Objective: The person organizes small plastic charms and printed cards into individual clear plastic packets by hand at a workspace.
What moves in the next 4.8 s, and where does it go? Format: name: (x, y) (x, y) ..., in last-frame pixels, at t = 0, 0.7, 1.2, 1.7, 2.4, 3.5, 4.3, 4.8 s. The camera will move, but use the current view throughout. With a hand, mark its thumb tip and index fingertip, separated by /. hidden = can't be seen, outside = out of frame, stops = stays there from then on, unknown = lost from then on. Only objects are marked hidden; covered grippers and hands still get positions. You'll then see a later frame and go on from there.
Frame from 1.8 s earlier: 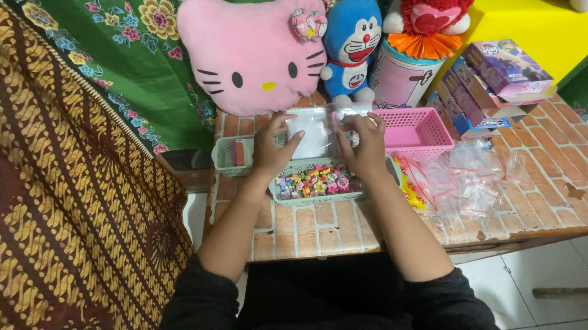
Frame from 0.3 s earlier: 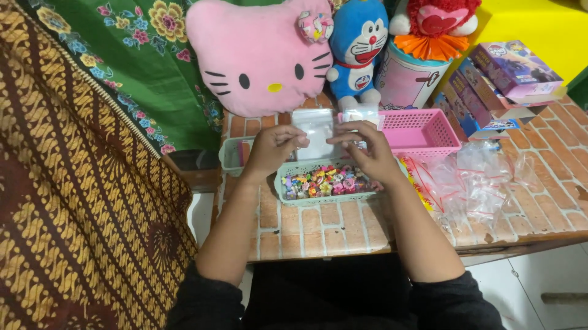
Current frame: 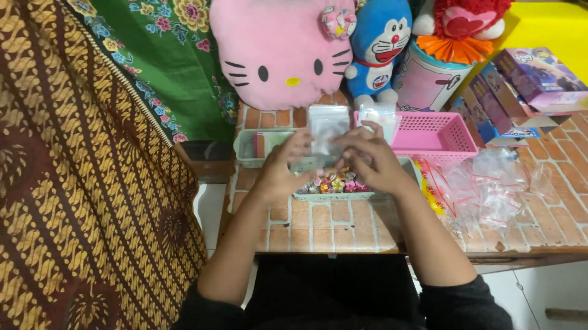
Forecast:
clear plastic packet: (317, 158) (277, 187) (270, 204) (272, 204) (272, 172) (329, 150) stops
green and yellow cartoon card: (272, 144) (272, 144) (272, 144) (269, 147) (330, 123) (399, 101) (369, 120) (375, 121)
left hand: (320, 175)/(309, 129) (286, 190)/(278, 182) (281, 189)/(273, 183) (280, 189)/(272, 183) (287, 154)/(273, 148) (339, 151)/(338, 137) stops
right hand: (350, 155)/(332, 144) (280, 175)/(276, 166) (283, 151)/(280, 134) (286, 140)/(286, 139) (350, 125)/(342, 80) (404, 118)/(409, 116) (375, 129)/(380, 130) (383, 127)/(385, 131)

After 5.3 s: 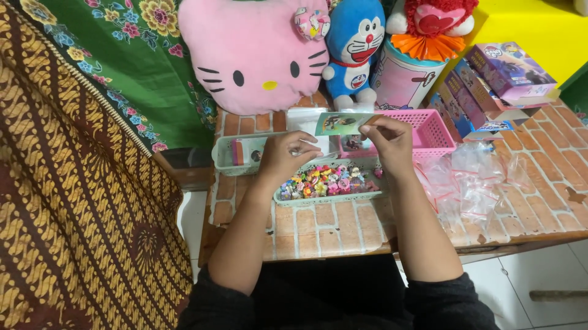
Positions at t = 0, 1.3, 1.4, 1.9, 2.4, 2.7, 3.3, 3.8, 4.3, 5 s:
clear plastic packet: (309, 149) (316, 147) (316, 148) (316, 152) (317, 159) (317, 143) (323, 138) stops
green and yellow cartoon card: (344, 124) (338, 137) (338, 140) (334, 145) (320, 162) (327, 143) (330, 137) stops
left hand: (318, 154)/(317, 143) (310, 142)/(314, 138) (308, 143)/(311, 139) (310, 142)/(315, 136) (320, 147)/(325, 136) (305, 136)/(295, 113) (298, 134)/(303, 124) (303, 135)/(306, 125) stops
right hand: (358, 127)/(358, 127) (361, 136)/(359, 135) (360, 138)/(358, 138) (354, 136)/(349, 133) (336, 150)/(337, 146) (348, 139)/(349, 131) (350, 137)/(349, 134) (348, 131)/(349, 126) stops

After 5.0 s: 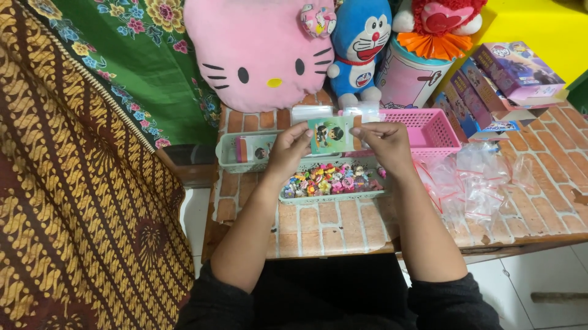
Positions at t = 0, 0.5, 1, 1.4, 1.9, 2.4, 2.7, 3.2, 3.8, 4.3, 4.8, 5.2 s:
clear plastic packet: (327, 136) (328, 136) (324, 130) (324, 131) (331, 151) (330, 136) (331, 138) (332, 139) (333, 140) (355, 124) (381, 119) (373, 128)
green and yellow cartoon card: (334, 135) (332, 136) (321, 130) (322, 131) (331, 151) (330, 136) (331, 138) (332, 139) (333, 140) (354, 125) (380, 119) (372, 131)
left hand: (309, 133)/(310, 123) (309, 133)/(310, 123) (298, 126)/(302, 122) (301, 128)/(305, 124) (317, 145)/(312, 119) (303, 123)/(307, 120) (312, 134)/(311, 130) (311, 138)/(312, 134) (312, 141)/(313, 133) (332, 123)/(329, 119) (358, 111)/(362, 102) (356, 116)/(359, 115)
right hand: (351, 129)/(353, 124) (352, 132)/(351, 128) (355, 129)/(350, 126) (360, 127)/(359, 106) (357, 140)/(347, 134) (348, 136)/(351, 131) (350, 136)/(353, 119) (350, 134)/(352, 122) (351, 132)/(350, 128) (372, 118)/(371, 114) (397, 116)/(397, 107) (389, 130)/(388, 125)

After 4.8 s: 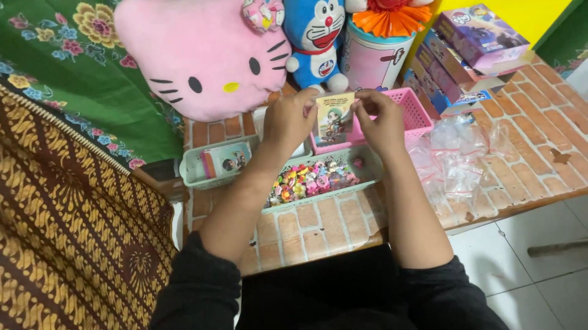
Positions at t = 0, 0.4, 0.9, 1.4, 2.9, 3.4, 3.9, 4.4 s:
clear plastic packet: (335, 116) (335, 123) (334, 122) (330, 121) (312, 122) stops
green and yellow cartoon card: (335, 116) (335, 126) (334, 125) (330, 126) (314, 125) stops
clear plastic packet: hidden hidden hidden hidden (279, 145) (281, 146) (290, 145) (294, 157)
left hand: (315, 107)/(318, 98) (317, 111)/(320, 109) (313, 113)/(317, 107) (309, 110)/(311, 104) (271, 150)/(277, 148) (280, 160)/(280, 142) (277, 150)/(276, 149) (286, 153)/(285, 163)
right hand: (356, 106)/(355, 96) (354, 119)/(353, 114) (355, 118)/(348, 107) (355, 122)/(347, 109) (300, 154)/(293, 143) (294, 150)/(291, 146) (306, 142)/(308, 144) (315, 147)/(304, 147)

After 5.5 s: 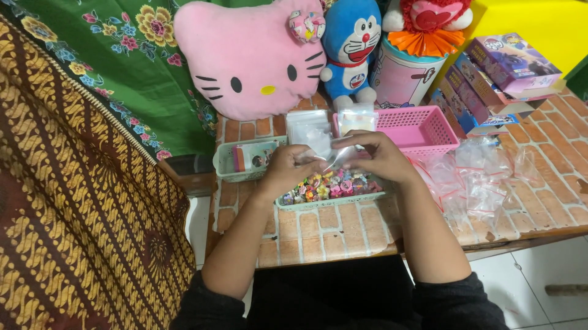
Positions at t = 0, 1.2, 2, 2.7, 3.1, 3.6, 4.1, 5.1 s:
clear plastic packet: (331, 158) (325, 156) (328, 164) (331, 165) (318, 169) (255, 193) (236, 199) (235, 200)
teal cartoon card with orange edge: (256, 158) (256, 158) (256, 158) (256, 158) (256, 158) (256, 158) (256, 158) (246, 165)
left hand: (324, 165)/(320, 165) (311, 148)/(313, 152) (336, 186)/(334, 148) (331, 180)/(335, 146) (321, 183)/(322, 151) (268, 195)/(252, 171) (255, 195)/(232, 174) (252, 196)/(231, 175)
right hand: (341, 167)/(332, 148) (342, 173)/(331, 148) (336, 169)/(329, 163) (333, 175)/(328, 162) (331, 174)/(322, 165) (275, 187)/(268, 179) (261, 163)/(262, 147) (262, 162)/(258, 156)

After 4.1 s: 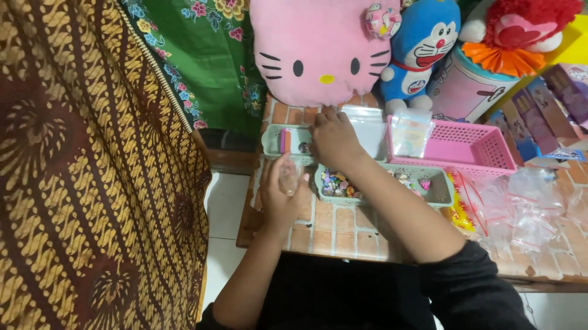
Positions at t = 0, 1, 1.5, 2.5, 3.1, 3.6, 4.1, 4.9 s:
clear plastic packet: (288, 178) (288, 178) (308, 163) (361, 150) (369, 154) stops
teal cartoon card with orange edge: (301, 143) (301, 146) (369, 135) (397, 166) (417, 131) (401, 150) (400, 150) (393, 155)
left hand: (306, 177)/(290, 152) (304, 178)/(289, 153) (327, 163)/(314, 137) (370, 154)/(366, 124) (375, 164)/(372, 128) (372, 165)/(371, 128) stops
right hand: (312, 147)/(315, 132) (320, 147)/(316, 140) (385, 150)/(370, 117) (413, 154)/(415, 129) (434, 139)/(442, 139) (426, 145)/(423, 143) (432, 150)/(420, 145) (418, 152)/(415, 146)

